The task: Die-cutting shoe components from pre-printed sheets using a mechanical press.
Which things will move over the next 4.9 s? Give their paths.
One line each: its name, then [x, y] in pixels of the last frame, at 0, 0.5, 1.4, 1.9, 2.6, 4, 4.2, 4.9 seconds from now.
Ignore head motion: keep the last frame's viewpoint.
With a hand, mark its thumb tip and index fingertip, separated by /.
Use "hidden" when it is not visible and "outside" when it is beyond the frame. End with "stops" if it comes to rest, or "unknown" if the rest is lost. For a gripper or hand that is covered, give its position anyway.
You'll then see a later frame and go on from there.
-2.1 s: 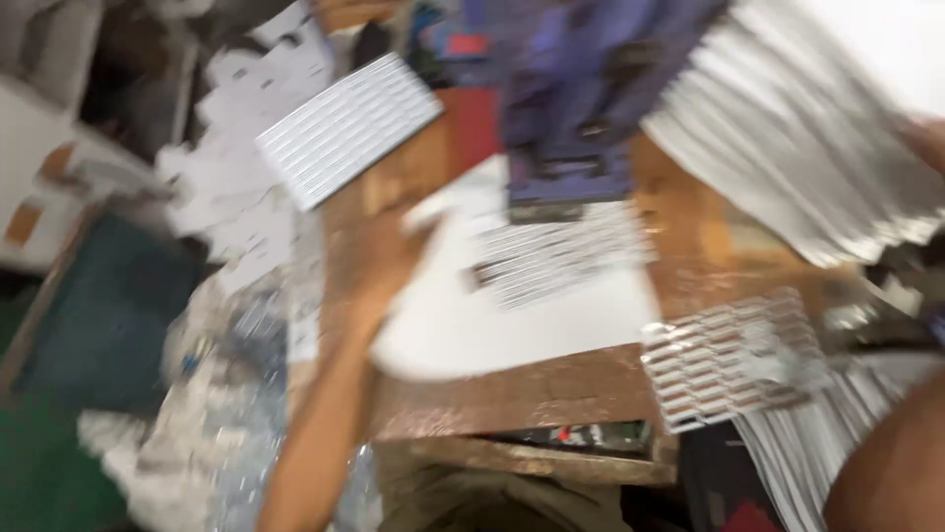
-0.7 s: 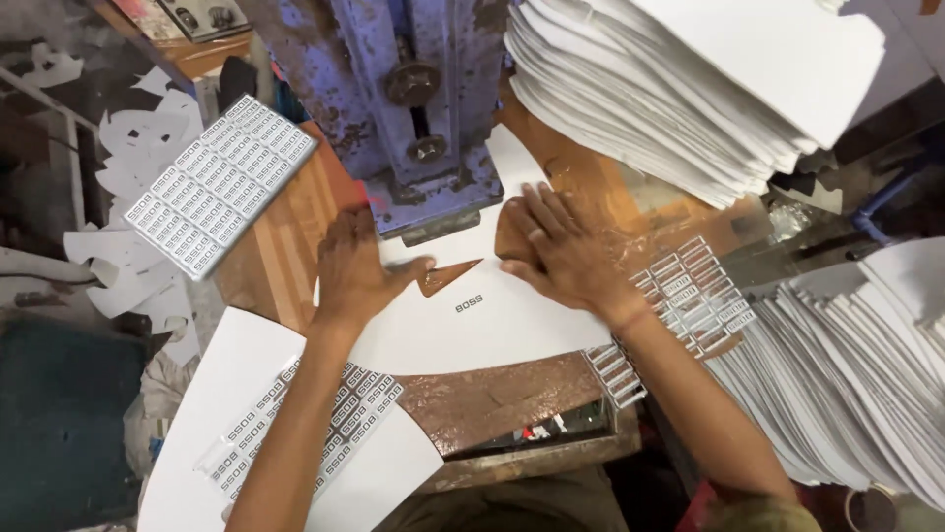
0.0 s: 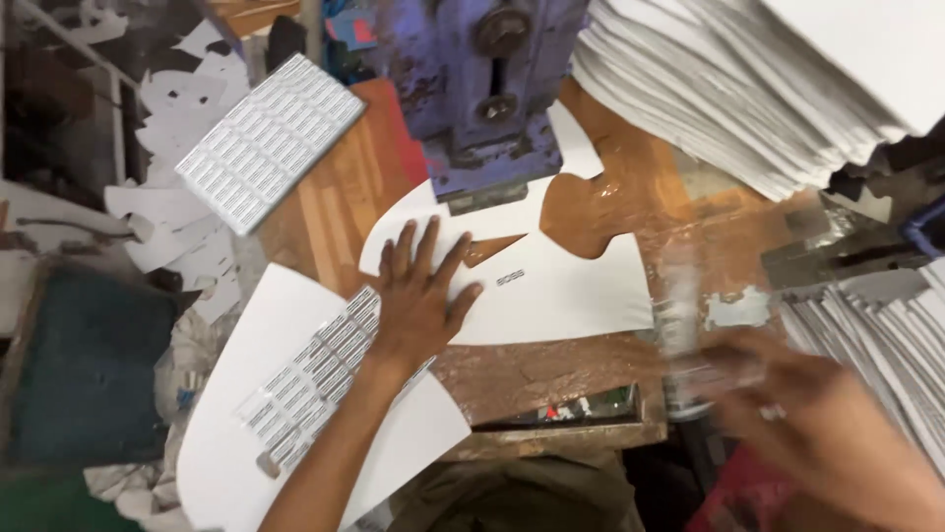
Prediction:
white die-cut shoe upper: [310, 406] [310, 406] [310, 406] [310, 406] [310, 406] [127, 352] [79, 228] hidden
white die-cut shoe upper: [505, 263] [491, 269] [487, 270] [487, 268] [492, 256] [492, 256] [492, 256] [335, 389]
clear sheet full of BOSS labels: [317, 381] [317, 381] [317, 381] [317, 381] [338, 378] [662, 270] [712, 282] [740, 324]
nearly empty clear label sheet: [694, 347] [399, 227] [381, 206] [376, 206] [376, 188] [376, 188] [376, 188] [261, 355]
left hand: [477, 286]/[464, 237] [467, 284]/[448, 248] [474, 281]/[440, 224] [474, 285]/[439, 227] [365, 329]/[335, 280] [102, 434]/[104, 431] [300, 293]/[280, 261] [302, 418]/[256, 362]
right hand: [728, 372]/[715, 342] [478, 224]/[476, 201] [498, 216]/[512, 219] [497, 219]/[506, 224] [538, 271]/[545, 263] [723, 281]/[735, 264] [755, 255]/[764, 240] [873, 26]/outside

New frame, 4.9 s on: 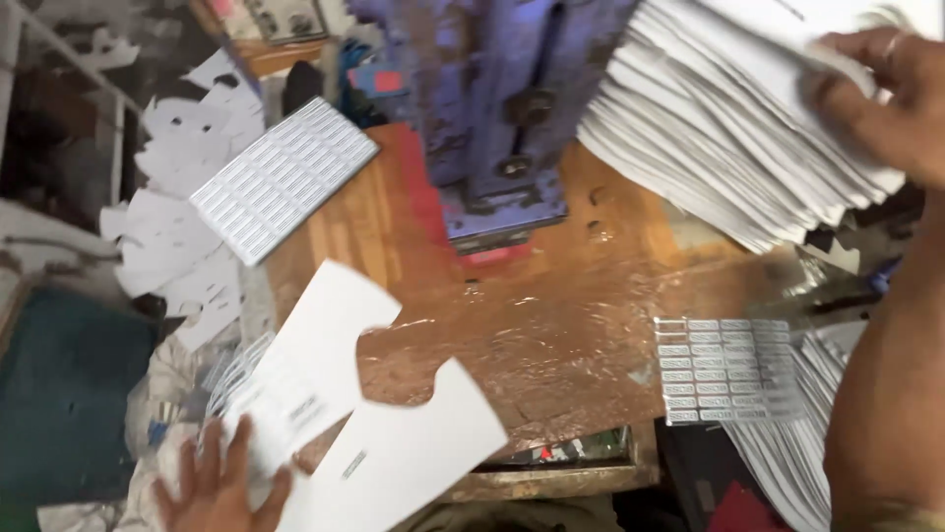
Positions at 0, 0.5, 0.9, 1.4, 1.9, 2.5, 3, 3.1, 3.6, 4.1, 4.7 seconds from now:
white die-cut shoe upper: [337, 429] [343, 433] [343, 433] [343, 433] [343, 433] [343, 433] [343, 433] [343, 433] [343, 433] [343, 433] [383, 431]
white die-cut shoe upper: [812, 30] [527, 374] [510, 303] [519, 292] [506, 295] [499, 308] [500, 316] [501, 308] [502, 310] [498, 295] [498, 295]
clear sheet full of BOSS labels: [727, 369] [727, 369] [727, 369] [727, 369] [620, 344] [545, 255] [549, 257] [548, 255] [547, 257] [552, 250] [297, 423]
nearly empty clear label sheet: [266, 392] [253, 422] [253, 422] [253, 422] [253, 422] [253, 422] [253, 422] [253, 422] [253, 422] [253, 422] [294, 458]
left hand: [300, 459]/[256, 400] [468, 327]/[462, 276] [470, 262]/[434, 220] [492, 272]/[457, 217] [495, 315]/[476, 262] [487, 311]/[467, 263] [491, 319]/[473, 272] [491, 317]/[475, 271] [492, 319]/[475, 271] [470, 328]/[456, 276] [311, 401]/[291, 391]
right hand: [836, 104]/[860, 73] [603, 463]/[563, 416] [546, 284]/[562, 218] [720, 340]/[746, 314] [681, 338]/[711, 299] [572, 239]/[585, 225] [570, 244]/[584, 230] [575, 244]/[586, 229] [571, 246]/[590, 224] [585, 259]/[598, 250] [338, 383]/[312, 335]

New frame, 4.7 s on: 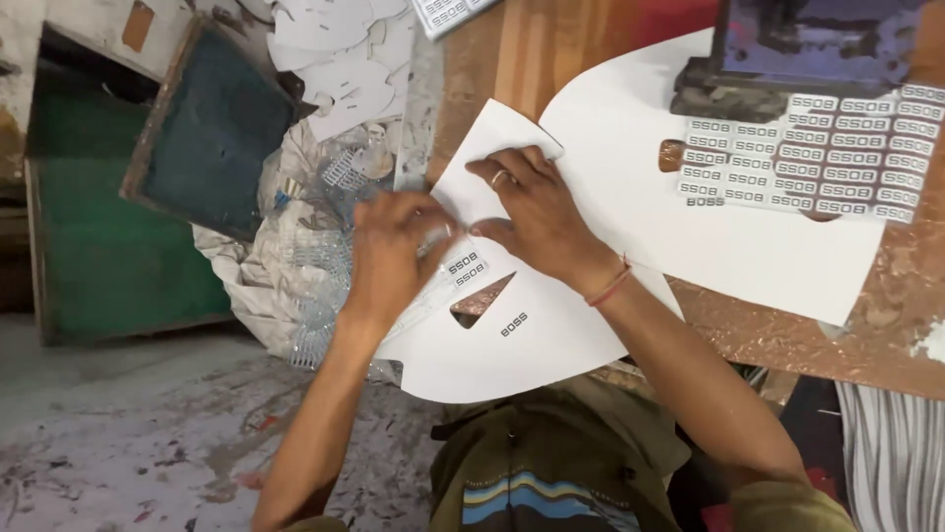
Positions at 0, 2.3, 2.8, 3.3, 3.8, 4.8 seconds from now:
white die-cut shoe upper: [694, 185] [419, 268] [423, 280] stops
white die-cut shoe upper: hidden outside [710, 289] [704, 213] [705, 203] [702, 206]
nearly empty clear label sheet: [421, 288] outside outside outside outside [623, 81]
left hand: [447, 241]/[432, 223] [570, 242]/[563, 166] [678, 261]/[656, 144] [688, 170]/[655, 72] [664, 224]/[674, 157] [661, 195]/[632, 121]
right hand: [479, 233]/[470, 173] outside [785, 287]/[839, 225] [807, 198]/[876, 141] outside [729, 146]/[734, 153]

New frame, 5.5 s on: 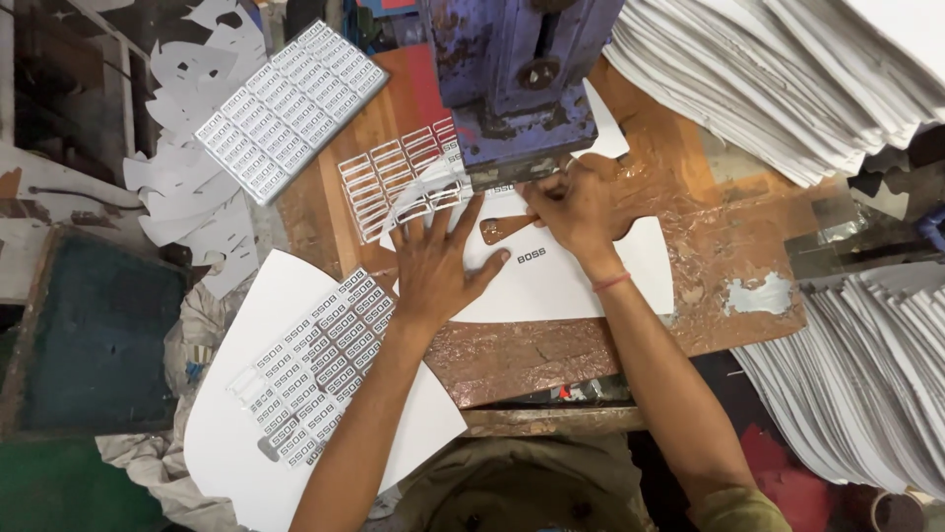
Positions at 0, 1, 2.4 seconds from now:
clear sheet full of BOSS labels: [313, 369] [313, 369] [332, 353]
left hand: [507, 255]/[478, 196] [507, 247]/[475, 191] [374, 291]/[361, 270]
right hand: [522, 188]/[538, 190] [523, 231]/[531, 183] [592, 269]/[586, 233]

